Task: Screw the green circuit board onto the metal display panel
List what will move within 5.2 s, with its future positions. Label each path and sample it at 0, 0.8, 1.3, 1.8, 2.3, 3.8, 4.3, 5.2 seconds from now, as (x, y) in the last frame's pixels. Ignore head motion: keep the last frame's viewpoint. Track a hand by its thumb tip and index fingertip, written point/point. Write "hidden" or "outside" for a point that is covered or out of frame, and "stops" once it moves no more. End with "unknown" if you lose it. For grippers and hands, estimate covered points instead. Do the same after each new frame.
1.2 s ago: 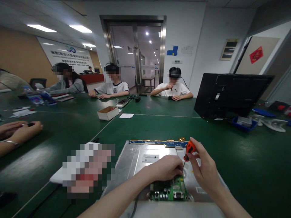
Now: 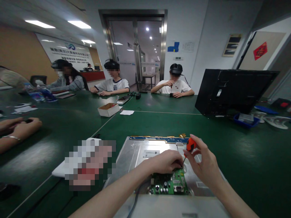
orange and black screwdriver: (189, 149) (189, 149) (189, 149) (193, 147) (194, 146) (199, 149) (199, 152) (198, 159)
left hand: (178, 168)/(183, 169) (179, 167)/(182, 170) (179, 169)/(183, 169) (179, 169)/(182, 169) (165, 140)/(167, 141) (190, 189)/(185, 187) (189, 188)/(184, 189) (187, 196)/(184, 191)
right hand: (187, 150)/(189, 136) (188, 151)/(190, 136) (187, 149)/(189, 135) (190, 148)/(195, 134) (192, 147)/(196, 133) (197, 150)/(200, 136) (198, 152)/(201, 138) (198, 160)/(200, 146)

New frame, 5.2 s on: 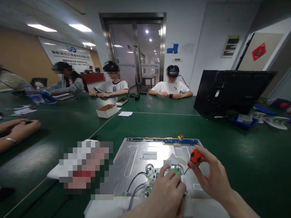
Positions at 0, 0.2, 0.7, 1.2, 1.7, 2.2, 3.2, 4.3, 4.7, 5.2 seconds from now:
orange and black screwdriver: (193, 160) (193, 162) (193, 163) (193, 166) (194, 166) (200, 172) (200, 175) (196, 176) stops
left hand: (184, 199)/(181, 193) (183, 194)/(180, 193) (186, 192)/(181, 193) (188, 194)/(182, 194) (188, 194)/(182, 193) (187, 192)/(182, 190) (184, 198)/(182, 193) (185, 198)/(184, 191) (187, 193)/(184, 190) (186, 195)/(183, 190)
right hand: (193, 162)/(195, 147) (192, 163)/(194, 148) (193, 165)/(193, 149) (192, 168)/(194, 152) (194, 169)/(197, 152) (195, 174)/(201, 159) (196, 178)/(203, 163) (194, 181)/(198, 165) (193, 178)/(197, 165) (190, 181)/(198, 169)

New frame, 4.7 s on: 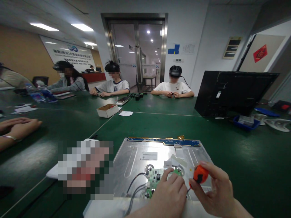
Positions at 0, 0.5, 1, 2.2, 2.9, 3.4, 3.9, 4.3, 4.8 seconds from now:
left hand: (188, 195)/(184, 191) (187, 197)/(184, 192) (181, 202)/(184, 192) stops

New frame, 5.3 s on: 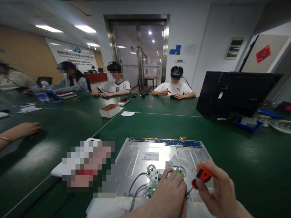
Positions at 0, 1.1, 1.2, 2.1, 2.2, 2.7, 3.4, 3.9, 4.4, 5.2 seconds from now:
left hand: (183, 201)/(184, 194) (186, 198)/(183, 193) (186, 198)/(183, 192) (186, 197)/(183, 193) (186, 198)/(183, 192) (185, 197)/(183, 192) (185, 198)/(184, 191) (185, 196)/(183, 191) (187, 199)/(183, 193) (187, 196)/(183, 191)
right hand: (198, 181)/(199, 165) (197, 177)/(198, 165) (198, 180)/(197, 165) (198, 175)/(198, 164) (198, 179)/(198, 164) (199, 178)/(202, 161) (200, 183)/(197, 162) (197, 176)/(198, 166) (203, 180)/(199, 165) (198, 177)/(196, 161)

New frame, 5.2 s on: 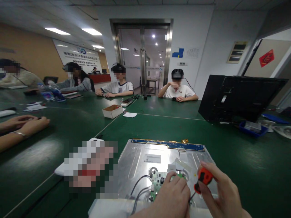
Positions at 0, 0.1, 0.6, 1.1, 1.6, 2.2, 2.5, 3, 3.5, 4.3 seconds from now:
right hand: (202, 182)/(200, 166) (201, 180)/(202, 166) (204, 187)/(200, 168) (201, 186)/(201, 174) (202, 181)/(202, 166) (203, 182)/(200, 163) (200, 181)/(199, 168) (202, 185)/(199, 165) (202, 184)/(199, 166) (203, 184)/(199, 169)

